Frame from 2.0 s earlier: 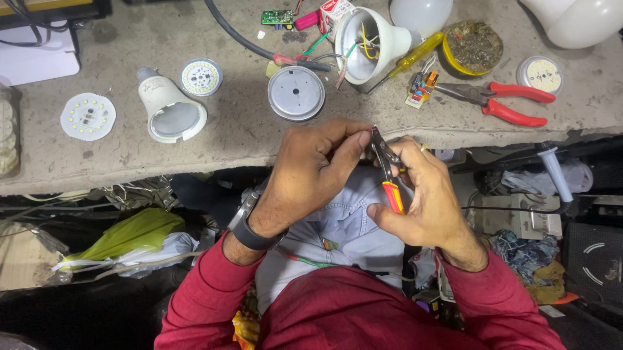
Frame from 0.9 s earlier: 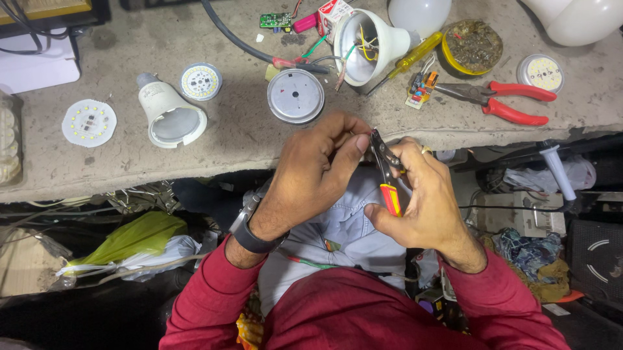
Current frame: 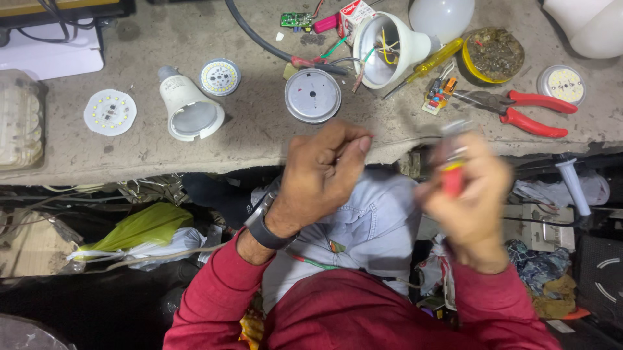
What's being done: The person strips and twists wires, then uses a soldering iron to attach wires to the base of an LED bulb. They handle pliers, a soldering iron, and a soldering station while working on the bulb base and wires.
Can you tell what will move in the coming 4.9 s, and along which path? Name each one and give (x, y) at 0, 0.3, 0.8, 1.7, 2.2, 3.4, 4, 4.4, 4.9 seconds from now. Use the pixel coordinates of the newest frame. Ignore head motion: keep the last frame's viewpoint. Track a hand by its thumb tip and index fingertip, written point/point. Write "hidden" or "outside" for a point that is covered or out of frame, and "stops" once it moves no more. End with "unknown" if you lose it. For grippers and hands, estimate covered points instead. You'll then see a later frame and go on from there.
red and yellow wire stripper: (453, 167) (472, 176) (396, 159) (398, 158) outside outside stops
yellow tin of soldering flux: (493, 55) (493, 55) (493, 55) (493, 55) (493, 55) (493, 55) (479, 105) (461, 122) (455, 125)
thin red and white wires: (368, 137) (362, 109) (356, 109) (362, 116) (365, 108) (342, 114) (434, 104) (441, 103) (435, 100)
left hand: (364, 144)/(365, 143) (359, 116)/(359, 112) (349, 115)/(367, 102) (354, 119)/(371, 112) (351, 114)/(365, 116) (334, 116)/(337, 117) (421, 114)/(409, 111) (432, 115)/(422, 116) (427, 113)/(417, 112)
right hand: (425, 193)/(441, 166) (440, 198)/(462, 163) (375, 189)/(396, 145) (383, 179)/(395, 148) (591, 135)/(615, 103) (495, 60)/outside (443, 137)/(543, 66) (425, 141)/(504, 86) (419, 143)/(487, 95)

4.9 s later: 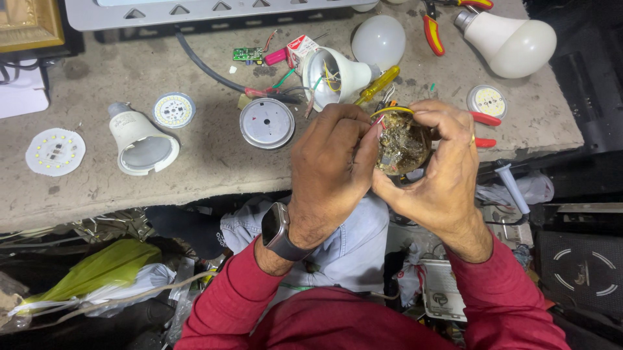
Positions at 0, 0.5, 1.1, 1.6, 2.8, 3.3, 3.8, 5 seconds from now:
red and yellow wire stripper: (433, 17) (433, 17) (433, 17) (433, 17) (433, 17) (435, 11) (471, 10) (342, 154)
yellow tin of soldering flux: (401, 142) (401, 140) (395, 139) (389, 147) (442, 87) stops
thin red and white wires: (380, 122) (380, 124) (378, 135) (374, 147) (285, 137) (305, 126) (305, 117) (311, 123)
left hand: (375, 133)/(366, 132) (375, 134)/(366, 133) (373, 143)/(364, 144) (367, 143)/(353, 153) (277, 142)/(285, 136) (296, 128)/(304, 130) (300, 126)/(306, 125) (309, 132)/(310, 123)
right hand: (374, 160)/(423, 115) (376, 159)/(427, 117) (373, 161)/(420, 119) (369, 168)/(412, 131) (434, 46)/(461, 6) (439, 49)/outside (432, 116)/(462, 23) (358, 184)/(355, 147)

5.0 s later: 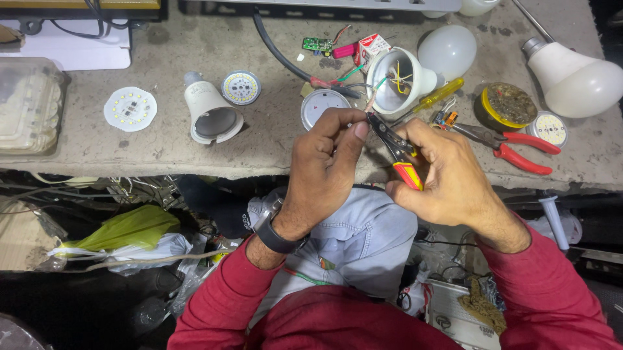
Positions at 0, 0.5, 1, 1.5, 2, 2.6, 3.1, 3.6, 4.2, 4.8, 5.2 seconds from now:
red and yellow wire stripper: (402, 156) (484, 160) (387, 154) (383, 154) (390, 151) (611, 47) (509, 12) (503, 37) stops
yellow tin of soldering flux: (507, 107) (507, 107) (507, 107) (507, 107) (507, 107) (507, 107) (507, 107) (507, 107) (519, 111) (452, 154) (449, 158)
thin red and white wires: (364, 122) (352, 109) (351, 113) (354, 115) (356, 117) (362, 111) (369, 112) (347, 131) (393, 161) (434, 163) (429, 163)
left hand: (361, 130)/(362, 122) (352, 114)/(355, 109) (344, 114)/(362, 109) (346, 115)/(364, 113) (346, 117)/(364, 115) (351, 109)/(368, 112) (361, 112)/(362, 113) (338, 128)/(342, 135) (387, 156)/(377, 166) (429, 146)/(407, 167) (423, 146)/(403, 164)
right hand: (396, 189)/(400, 153) (460, 188)/(483, 141) (373, 185)/(390, 128) (374, 182)/(389, 131) (379, 176)/(388, 142) (559, 75)/(587, 52) (469, 26)/outside unknown

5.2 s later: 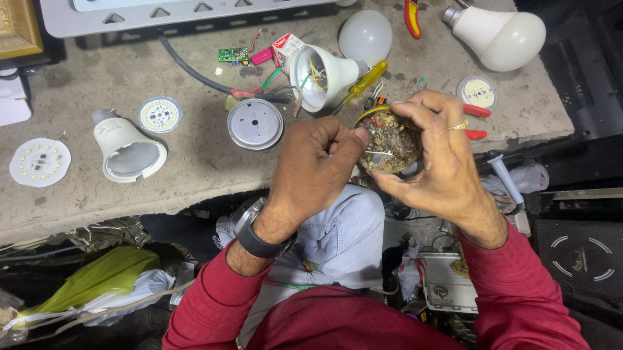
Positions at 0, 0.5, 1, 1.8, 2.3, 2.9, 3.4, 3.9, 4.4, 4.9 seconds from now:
thin red and white wires: (373, 150) (372, 150) (372, 149) (377, 140) (374, 140) (362, 126) (361, 117) stops
left hand: (362, 135)/(350, 156) (360, 134)/(348, 153) (362, 133)/(347, 153) (366, 126)/(367, 137) (364, 129)/(367, 135) (353, 127)/(351, 120) (353, 125)/(348, 121) (360, 129)/(351, 125) stops
right hand: (376, 170)/(401, 105) (377, 169)/(399, 107) (374, 171)/(392, 110) (375, 169)/(395, 109) (372, 169)/(392, 107) (370, 167)/(391, 99) (369, 169)/(388, 103) stops

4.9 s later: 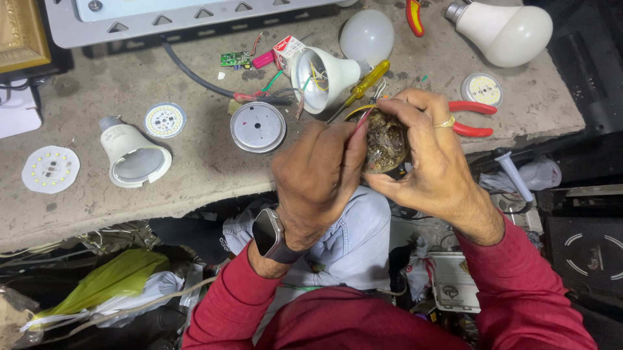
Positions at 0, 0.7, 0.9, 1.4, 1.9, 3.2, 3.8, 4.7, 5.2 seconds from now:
yellow tin of soldering flux: (382, 141) (427, 59) stops
thin red and white wires: (365, 117) (343, 126) (351, 131) (356, 136) (355, 132) (360, 141) (356, 145) stops
left hand: (362, 132)/(356, 127) (344, 138)/(334, 139) (347, 143)/(337, 143) (346, 141)/(340, 136) (346, 140)/(340, 138) (356, 146)/(348, 144) (348, 147)/(345, 146) (349, 156)/(344, 149) (348, 158)/(340, 150)
right hand: (372, 168)/(389, 102) (411, 91)/(436, 55) (372, 141)/(383, 122) (372, 140)/(382, 134) (368, 141)/(378, 124) (369, 144)/(378, 124) (384, 142)/(395, 125) (372, 157)/(377, 149) (375, 150)/(379, 150)

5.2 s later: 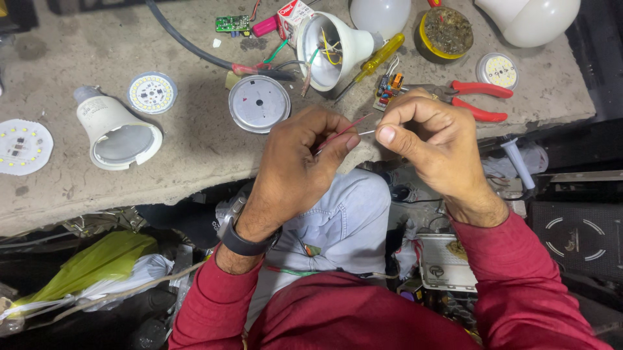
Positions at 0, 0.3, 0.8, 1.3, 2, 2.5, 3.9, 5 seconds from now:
thin red and white wires: (363, 128) (362, 126) (367, 130) (338, 170) (302, 189) (293, 240) (242, 239) (265, 219)
left hand: (354, 141)/(346, 132) (353, 139)/(346, 131) (356, 140)/(357, 131) (256, 159)/(264, 152) (328, 263)/(312, 246) (293, 251)/(294, 239) (241, 247)/(225, 253) (265, 231)/(259, 229)
right hand: (382, 133)/(386, 133) (396, 120)/(401, 112) (375, 133)/(386, 126) (382, 145)/(400, 145) (331, 174)/(340, 166) (297, 232)/(297, 231) (247, 220)/(251, 217) (274, 203)/(269, 208)

